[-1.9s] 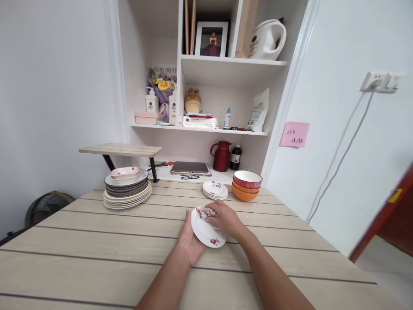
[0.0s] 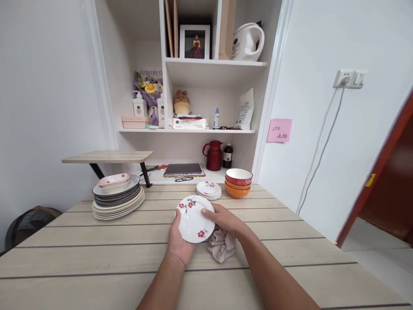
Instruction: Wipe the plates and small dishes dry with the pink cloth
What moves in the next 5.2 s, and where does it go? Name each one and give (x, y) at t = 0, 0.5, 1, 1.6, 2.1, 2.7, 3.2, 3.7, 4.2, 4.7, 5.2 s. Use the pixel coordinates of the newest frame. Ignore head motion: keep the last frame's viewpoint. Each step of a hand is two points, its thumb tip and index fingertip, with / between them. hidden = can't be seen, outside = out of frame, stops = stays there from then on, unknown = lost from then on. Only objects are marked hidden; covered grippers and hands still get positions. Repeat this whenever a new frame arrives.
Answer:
small white plate with red flowers: (196, 219) (194, 216) (210, 203) (206, 212) (182, 207) (199, 211) (209, 223) (208, 222) (199, 214) (179, 208) (206, 215)
pink cloth: (222, 245) (222, 245) (222, 245) (222, 245) (222, 245) (224, 198) (205, 207) (202, 208) (204, 207) (190, 224) (219, 197)
left hand: (182, 209)/(190, 205) (182, 208)/(189, 204) (181, 213)/(170, 202) (195, 222)/(203, 207) (188, 209)/(187, 206) (201, 213)/(200, 210) (217, 226)/(213, 216) (213, 224)/(212, 219) (196, 210)/(200, 209) (176, 208)/(185, 206) (204, 214)/(208, 214)
right hand: (203, 209)/(198, 210) (201, 209)/(197, 206) (218, 201)/(215, 190) (212, 204)/(208, 193) (216, 233)/(208, 209) (220, 196)/(218, 193) (204, 207)/(198, 199) (201, 207)/(194, 202) (205, 204)/(199, 199) (195, 223)/(184, 219) (218, 196)/(215, 190)

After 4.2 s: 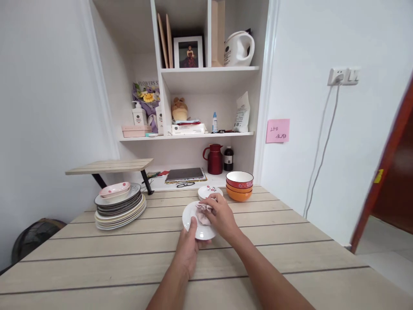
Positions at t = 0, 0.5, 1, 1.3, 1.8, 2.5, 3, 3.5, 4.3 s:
small white plate with red flowers: (200, 220) (180, 215) (207, 222) (208, 223) (215, 234) (183, 213) (172, 214) (205, 212) (222, 197)
pink cloth: (205, 214) (191, 231) (219, 202) (214, 208) (194, 225) (197, 224) (191, 247) (203, 246) (203, 246)
left hand: (197, 216)/(201, 215) (177, 215)/(186, 212) (205, 221)/(209, 220) (209, 224)/(213, 224) (215, 230)/(213, 222) (184, 214)/(186, 210) (175, 213)/(181, 214) (204, 228)/(206, 218) (188, 214)/(182, 208)
right hand: (205, 210)/(199, 205) (196, 230)/(185, 226) (219, 201)/(216, 195) (216, 204)/(208, 199) (200, 224)/(187, 226) (199, 223)/(195, 213) (199, 256)/(186, 228) (220, 195)/(207, 207) (226, 199)/(225, 192)

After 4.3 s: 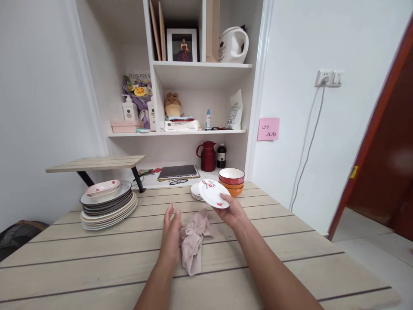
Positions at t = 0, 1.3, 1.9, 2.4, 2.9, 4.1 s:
small white plate with red flowers: (214, 194) (212, 196) (210, 196) (210, 195) (211, 195) (183, 224)
pink cloth: (194, 240) (196, 261) (194, 236) (194, 241) (198, 243) (181, 218)
left hand: (180, 211)/(174, 205) (182, 245)/(183, 245) (187, 210)/(182, 211) (193, 210)/(194, 212) (198, 248)/(205, 220) (175, 222)/(184, 214)
right hand: (218, 195)/(217, 189) (217, 198)/(217, 192) (217, 199)/(215, 192) (215, 198)/(214, 191) (216, 198)/(215, 189) (191, 209)/(187, 210)

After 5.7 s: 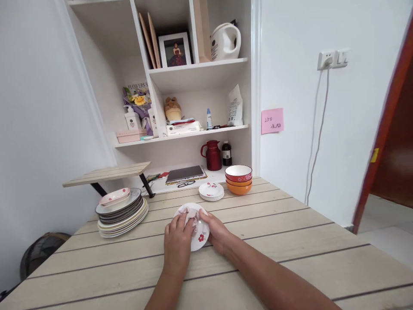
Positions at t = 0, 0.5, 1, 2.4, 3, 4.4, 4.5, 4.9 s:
small white plate with red flowers: (192, 226) (193, 224) (196, 218) (193, 231) (194, 226) stops
pink cloth: (192, 220) (197, 223) (197, 225) (200, 227) (202, 229) (190, 227) (193, 228) (201, 230)
left hand: (190, 227)/(193, 218) (196, 233)/(204, 229) (195, 233)/(201, 224) (194, 238)/(203, 220) (197, 236)/(205, 225) (188, 231)/(189, 217) (191, 232)/(191, 220) (197, 237)/(199, 215)
right hand: (198, 210)/(193, 212) (201, 207)/(196, 210) (206, 205)/(200, 206) (198, 210)/(197, 214) (201, 207)/(192, 215) stops

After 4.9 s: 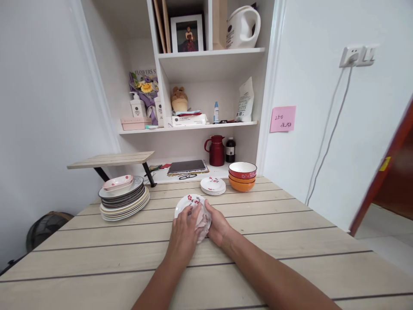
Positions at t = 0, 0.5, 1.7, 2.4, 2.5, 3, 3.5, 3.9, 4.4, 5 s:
small white plate with red flowers: (193, 216) (201, 210) (200, 210) (190, 219) (191, 218) (200, 212) (190, 226) (195, 215) (182, 225) (189, 220)
pink cloth: (201, 221) (206, 214) (191, 223) (188, 222) (191, 221) (202, 219) (185, 212) (201, 220) (188, 214) (195, 217)
left hand: (197, 227)/(201, 207) (198, 227)/(206, 212) (187, 223)/(190, 213) (180, 220)/(181, 212) (185, 221)/(186, 212) (195, 230)/(204, 213) (180, 218)/(180, 205) (194, 228)/(203, 217) (184, 216)/(184, 207) (190, 222)/(192, 209)
right hand: (204, 200)/(193, 205) (214, 194)/(200, 199) (210, 197)/(200, 197) (199, 203)/(191, 205) (200, 202)/(192, 205) (209, 197)/(199, 200) (196, 205)/(186, 210) (205, 198)/(193, 206) (194, 206)/(183, 208) (200, 202)/(188, 206)

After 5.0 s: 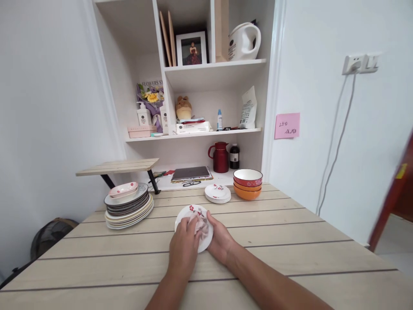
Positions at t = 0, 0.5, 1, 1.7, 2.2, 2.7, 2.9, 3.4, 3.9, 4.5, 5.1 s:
small white plate with red flowers: (194, 229) (208, 217) (202, 229) (201, 232) (201, 231) (201, 232) (201, 232) (200, 232) (192, 235) (194, 233) (192, 235)
pink cloth: (200, 226) (204, 228) (187, 222) (188, 223) (188, 224) (191, 224) (193, 225) (205, 230) (199, 223) (194, 224) (184, 218)
left hand: (195, 231)/(197, 218) (200, 236)/(206, 223) (186, 227)/(187, 218) (185, 227)/(187, 218) (186, 227)/(187, 218) (190, 230)/(192, 219) (192, 231)/(195, 220) (204, 238)/(210, 229) (196, 229)/(197, 218) (192, 229)/(191, 222) (186, 221)/(181, 215)
right hand: (205, 211)/(193, 215) (219, 202)/(205, 203) (209, 208)/(200, 214) (208, 209)/(198, 218) (207, 209)/(198, 218) (208, 209)/(198, 217) (208, 209)/(198, 217) (211, 205)/(195, 219) (204, 209)/(191, 219) stops

